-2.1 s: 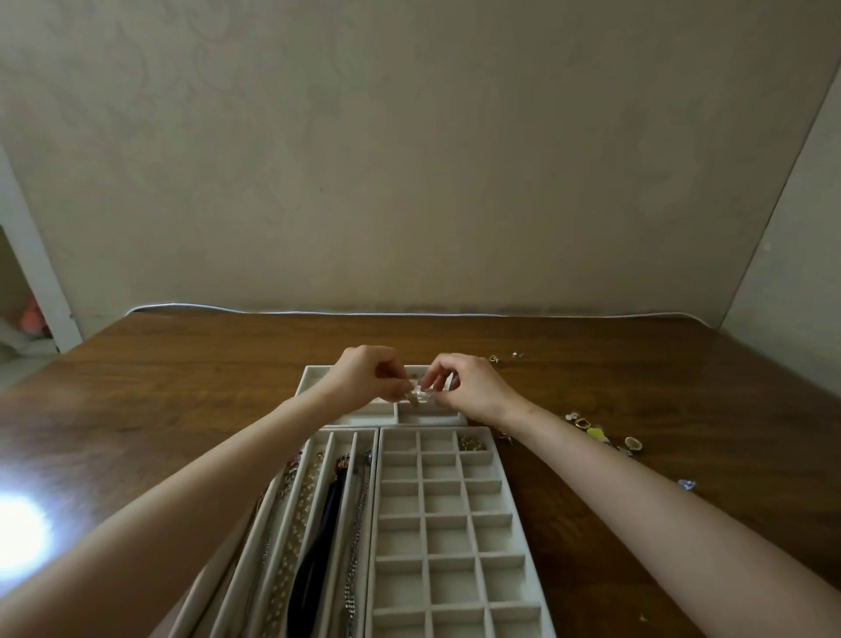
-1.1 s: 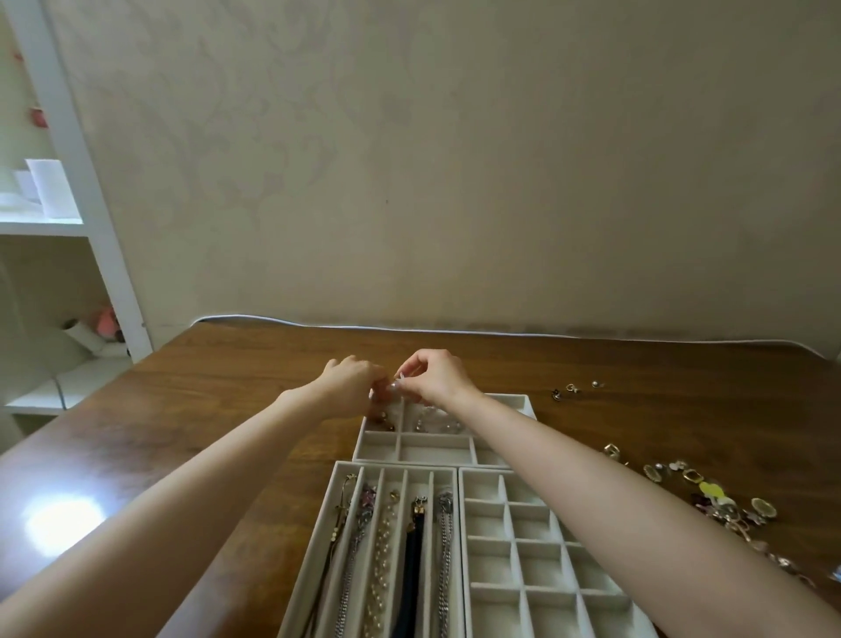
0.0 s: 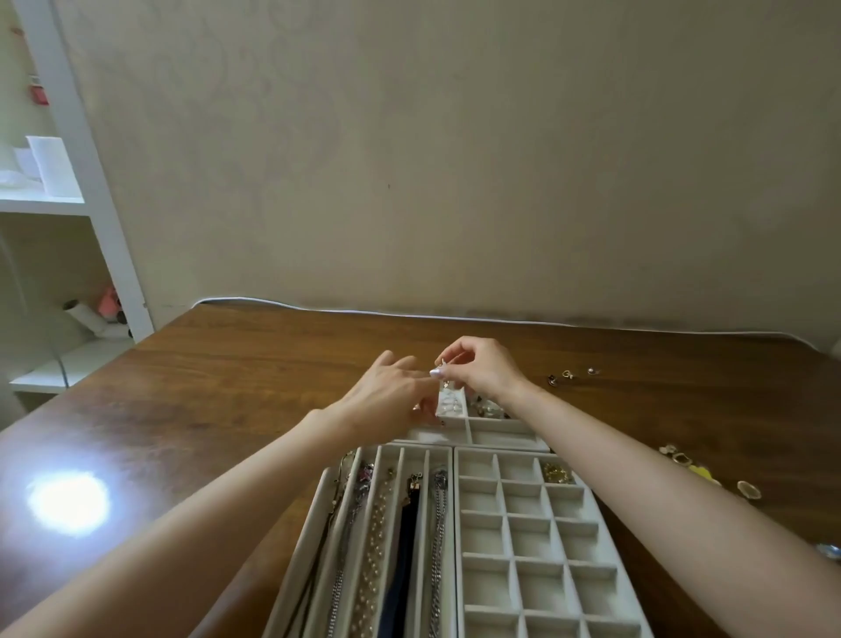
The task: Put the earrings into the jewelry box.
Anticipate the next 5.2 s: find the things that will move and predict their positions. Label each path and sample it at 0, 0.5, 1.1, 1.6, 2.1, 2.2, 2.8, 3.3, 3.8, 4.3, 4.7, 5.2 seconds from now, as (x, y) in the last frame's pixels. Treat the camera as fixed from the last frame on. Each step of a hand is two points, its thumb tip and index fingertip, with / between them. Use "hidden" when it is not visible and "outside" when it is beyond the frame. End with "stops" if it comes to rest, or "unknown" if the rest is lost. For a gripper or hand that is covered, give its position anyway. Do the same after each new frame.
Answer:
gold bar brooch: (404, 420) (431, 437) stops
starfish brooch: hidden hidden (530, 393) (386, 373) (386, 388) stops
gold and white flower brooch: hidden hidden (602, 446) (602, 446) (602, 446) (602, 446) (602, 446) (602, 446) (604, 442) (623, 414) (635, 411) (633, 419)
left hand: (446, 412)/(436, 402) (452, 402)/(444, 395) (540, 388)/(525, 401) (381, 375)/(384, 372) (386, 383)/(379, 377) (380, 374)/(376, 368) (586, 439)/(574, 423) (591, 422)/(591, 408) (604, 436)/(591, 420) (611, 422)/(611, 411) (631, 411)/(625, 407) (632, 421)/(617, 409)
right hand: (435, 373)/(440, 366) (477, 384)/(477, 374) (520, 406)/(524, 383) (524, 392)/(520, 386) (527, 389)/(523, 388) (530, 389)/(525, 387) (627, 409)/(620, 406) (703, 461)/(702, 459) (681, 450)/(686, 450) (626, 434)/(618, 399) (660, 430)/(644, 408) (695, 484)/(686, 468)

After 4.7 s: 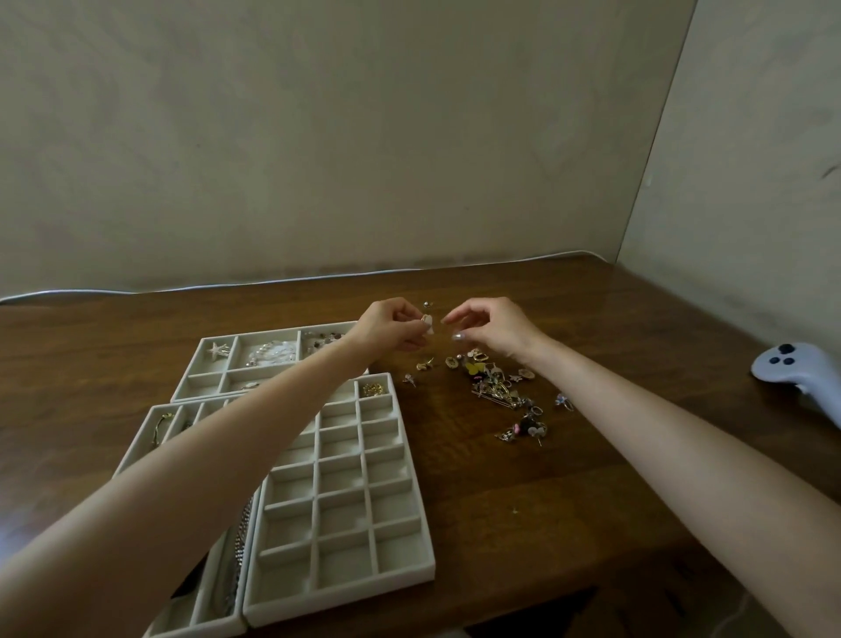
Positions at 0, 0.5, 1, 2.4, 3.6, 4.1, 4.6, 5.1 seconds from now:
gold and white flower brooch: (427, 324) (423, 330) (386, 335) hidden (212, 362) stops
silver jeweled bar brooch: (494, 396) (494, 396) (494, 396) (494, 396) (494, 396) (494, 396) (493, 400) (475, 345)
left hand: (430, 325)/(426, 323) (427, 332)/(420, 326) (384, 337)/(380, 330) (270, 307)/(272, 308) (415, 340)/(409, 333) (429, 363)/(424, 353) (457, 402)/(451, 383) (467, 344)/(459, 343)
right hand: (457, 337)/(444, 321) (485, 373)/(482, 363) (476, 352)/(475, 351) (392, 327)/(391, 330) (478, 340)/(469, 342) (468, 347)/(460, 345) (490, 388)/(500, 381) (482, 350)/(488, 348)

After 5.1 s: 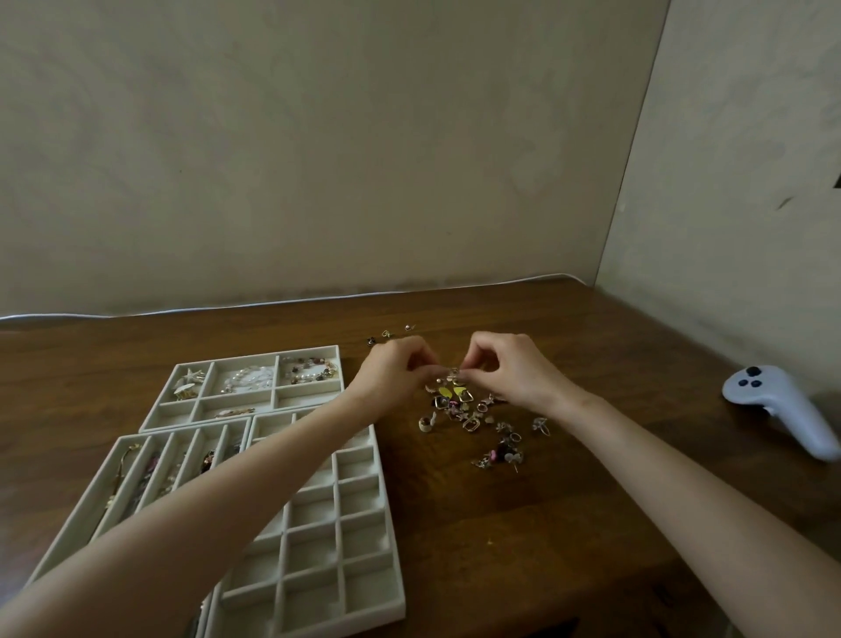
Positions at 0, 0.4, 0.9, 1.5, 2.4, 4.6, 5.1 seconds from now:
silver jeweled bar brooch: (451, 371) (355, 349) (316, 394) stops
blue flower brooch: (540, 425) (540, 425) (540, 425) (540, 425) (492, 399) (178, 416) (178, 416)
left hand: (444, 370)/(436, 368) (330, 361)/(332, 353) (300, 393)/(302, 387) (328, 371)/(330, 363) (433, 405)/(429, 392) (232, 355)/(220, 350) (358, 346)/(354, 323)
right hand: (459, 376)/(464, 374) (388, 351)/(382, 348) (380, 349)/(373, 350) (432, 345)/(424, 342) (492, 396)/(485, 385) (405, 361)/(396, 361) (441, 340)/(431, 337)

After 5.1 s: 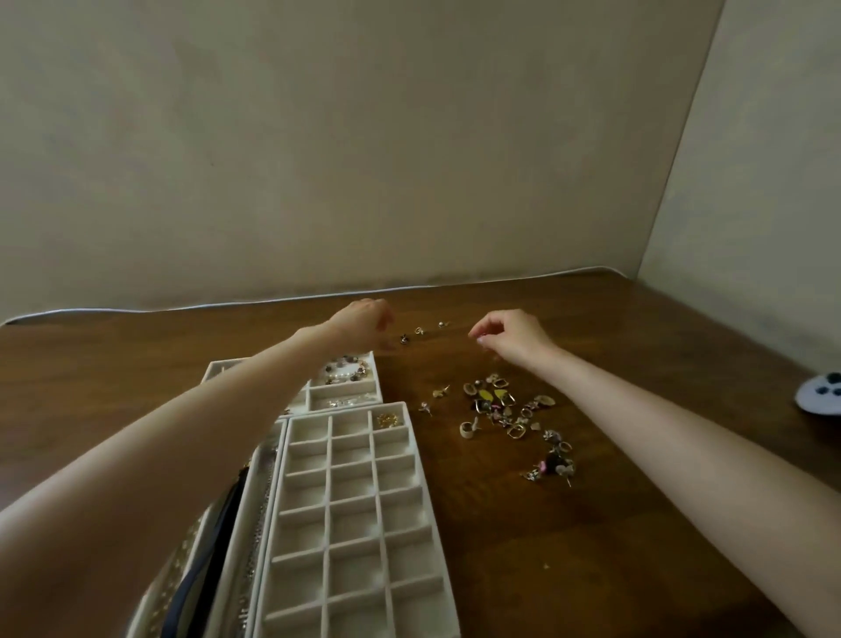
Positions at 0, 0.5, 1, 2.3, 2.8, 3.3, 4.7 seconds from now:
yellow earring: (485, 395) (485, 395) (485, 395) hidden (484, 368) (471, 361) (367, 368)
yellow earring: (501, 393) (501, 393) (501, 393) (511, 391) (504, 394) (506, 368) (399, 372)
dark bead stud earring: (403, 339) (421, 334) hidden hidden hidden hidden hidden
left hand: (394, 343)/(389, 319) (415, 348)/(434, 327) (458, 389)/(479, 367) (484, 382)/(486, 377) (483, 368)/(478, 360) (478, 363)/(467, 359) (399, 363)/(404, 365)
right hand: (481, 338)/(469, 334) (467, 339)/(434, 323) (531, 374)/(479, 370) (518, 400)/(493, 384) (504, 401)/(504, 390) (516, 365)/(520, 368) (412, 366)/(415, 349)

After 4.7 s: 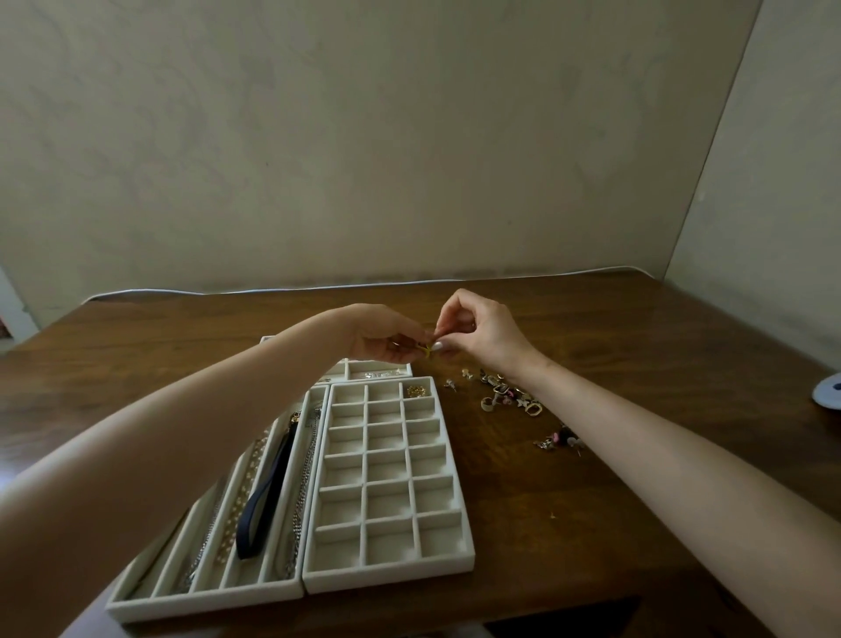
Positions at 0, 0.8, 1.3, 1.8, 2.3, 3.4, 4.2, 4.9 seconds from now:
yellow earring: (398, 345) (379, 360) (367, 370) (365, 366) (384, 396) stops
yellow earring: (427, 349) (424, 355) (394, 370) (390, 383) (387, 396) stops
oval gold-rimmed earring: (488, 404) (488, 404) (488, 404) (488, 404) (488, 404) (486, 403) (483, 402) (464, 375)
left hand: (427, 343)/(432, 344) (427, 347)/(428, 350) (383, 365)/(372, 363) (362, 364)/(357, 359) (385, 395)/(378, 390) (432, 355)/(427, 356) (491, 400)/(486, 393) (469, 373)/(463, 372)
right hand: (439, 345)/(442, 329) (434, 352)/(423, 330) (400, 373)/(389, 364) (381, 384)/(381, 379) (421, 351)/(423, 350) (488, 404)/(479, 388) (531, 367)/(523, 363) (545, 379)/(540, 373)

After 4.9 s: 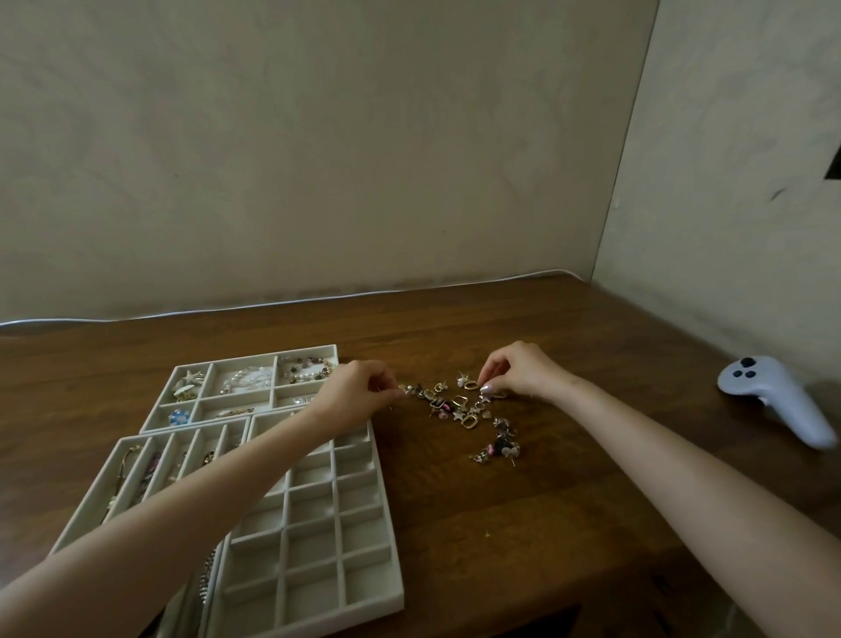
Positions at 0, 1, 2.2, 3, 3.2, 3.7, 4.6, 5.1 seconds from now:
oval gold-rimmed earring: (398, 392) (403, 391) (342, 401) (268, 414) (275, 425) hidden hidden hidden
silver jeweled earring: (502, 425) (496, 435) (463, 395) (348, 389) (315, 394) (285, 404) (282, 420) (286, 427)
left hand: (403, 390)/(398, 389) (406, 393)/(400, 393) (350, 398)/(345, 393) (271, 420)/(276, 413) (278, 423)/(273, 419) (277, 414)/(276, 407) (243, 415)/(281, 416) (240, 388)/(265, 401)
right hand: (481, 388)/(476, 383) (500, 445)/(484, 428) (471, 395)/(458, 393) (350, 386)/(344, 384) (314, 392)/(310, 390) (288, 405)/(282, 399) (280, 406)/(278, 407) (273, 412)/(281, 407)

